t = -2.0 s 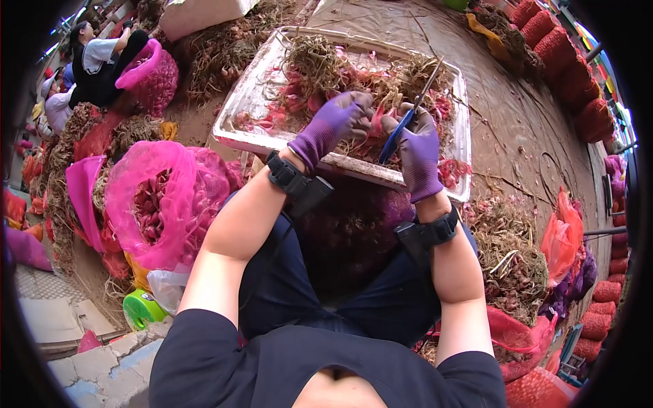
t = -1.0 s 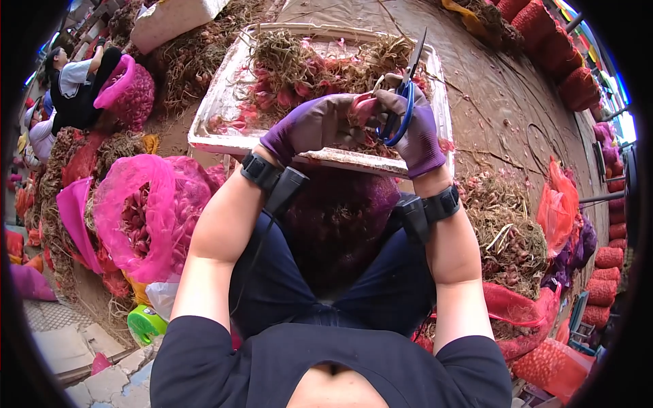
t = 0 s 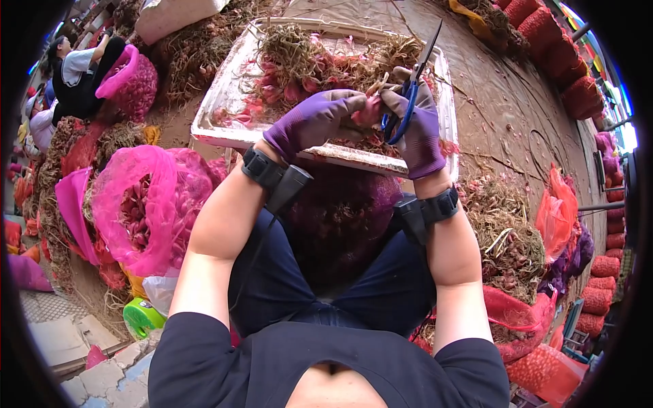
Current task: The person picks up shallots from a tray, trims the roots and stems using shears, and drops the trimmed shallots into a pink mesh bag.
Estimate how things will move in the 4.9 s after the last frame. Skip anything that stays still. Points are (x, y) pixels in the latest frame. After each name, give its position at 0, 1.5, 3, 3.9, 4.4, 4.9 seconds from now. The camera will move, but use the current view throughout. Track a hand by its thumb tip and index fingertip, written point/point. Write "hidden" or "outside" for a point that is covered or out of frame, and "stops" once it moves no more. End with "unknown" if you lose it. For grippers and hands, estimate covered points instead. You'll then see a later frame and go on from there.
blue-handled shears: (411, 84) (395, 93) (393, 91) (402, 92) (402, 91) (400, 86)
pink shallot with dry stem: (368, 109) (363, 92) (363, 100) (366, 96) (370, 84) (358, 89)
left hand: (367, 129)/(376, 113) (358, 94)/(358, 89) (355, 99)/(357, 97) (351, 105)/(359, 106) (361, 93)/(367, 91) (346, 84)/(360, 87)
right hand: (389, 91)/(396, 74) (374, 94)/(383, 87) (373, 94)/(380, 83) (381, 90)/(382, 75) (378, 98)/(392, 76) (378, 94)/(391, 76)

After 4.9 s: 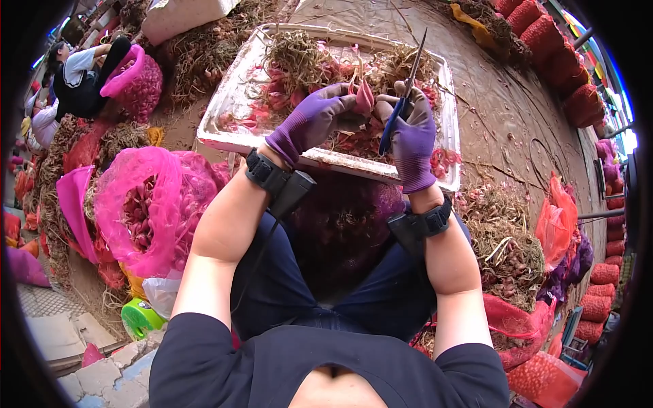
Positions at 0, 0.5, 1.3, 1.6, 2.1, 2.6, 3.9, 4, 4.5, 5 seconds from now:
blue-handled shears: (404, 96) (427, 96) (392, 106) (375, 113) (394, 104) (392, 105) (363, 113) (362, 113) (408, 97) (403, 100)
pink shallot with dry stem: (363, 98) (360, 118) (336, 82) (329, 82) (340, 82) (342, 85) (330, 86) (328, 86) (146, 142) hidden
left hand: (352, 93)/(365, 96) (357, 108)/(362, 114) (334, 81)/(331, 74) (334, 88)/(330, 74) (336, 80)/(339, 79) (328, 81)/(337, 87) (322, 85)/(337, 86) (322, 85)/(335, 86) (143, 129)/(148, 151) (264, 111)/(255, 102)
right hand: (382, 103)/(395, 86) (405, 98)/(416, 84) (367, 107)/(383, 113) (348, 127)/(379, 114) (372, 106)/(385, 111) (367, 104)/(377, 114) (357, 123)/(371, 118) (355, 121)/(370, 118) (385, 95)/(405, 92) (381, 98)/(398, 99)

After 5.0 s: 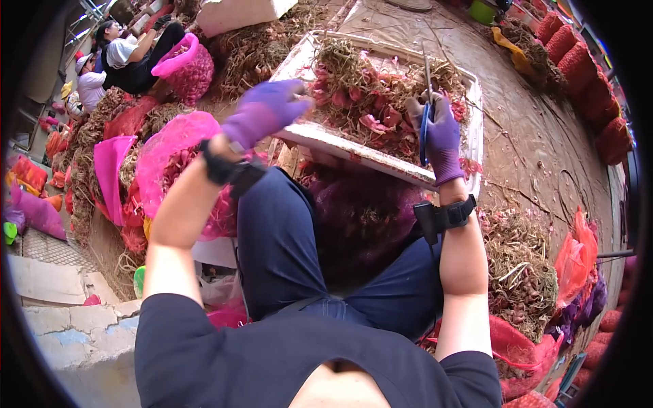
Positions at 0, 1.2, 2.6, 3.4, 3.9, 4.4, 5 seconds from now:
blue-handled shears: (428, 106) (355, 101) (346, 109) (427, 104) (404, 106) (420, 101) (417, 102)
small cluster of red shallots: hidden (322, 99) (314, 94) (391, 111) (384, 116) (383, 111) (389, 115)
left hand: (305, 103)/(298, 96) (325, 94)/(318, 92) (307, 82)/(311, 81) (396, 124)/(396, 109) (392, 131)/(394, 123) (389, 121)/(401, 103) (385, 134)/(398, 117)
right hand: (407, 102)/(424, 105) (336, 93)/(336, 113) (341, 96)/(335, 128) (404, 112)/(416, 102) (396, 116)/(400, 98) (405, 108)/(408, 92) (398, 110)/(400, 93)

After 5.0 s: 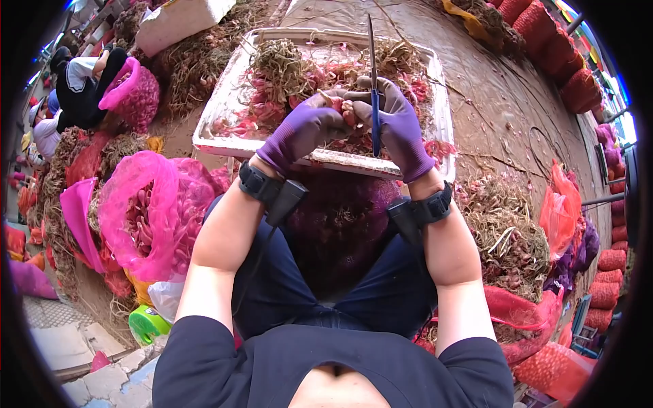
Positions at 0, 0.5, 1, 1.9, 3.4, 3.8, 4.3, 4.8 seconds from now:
small cluster of red shallots: (345, 111) (338, 98) (347, 102) (351, 116) (348, 112) (346, 115) (332, 96) (336, 99)
left hand: (344, 133)/(355, 111) (317, 84)/(341, 102) (341, 105)/(346, 105) (346, 124)/(361, 111) (347, 98)/(364, 116) (333, 96)/(364, 110) (318, 79)/(339, 87) (343, 117)/(346, 99)
right hand: (355, 104)/(354, 84) (348, 107)/(356, 85) (352, 107)/(366, 89) (359, 112)/(364, 97) (353, 108)/(359, 82) (355, 108)/(363, 83) (364, 105)/(368, 83) (366, 100)/(372, 83)

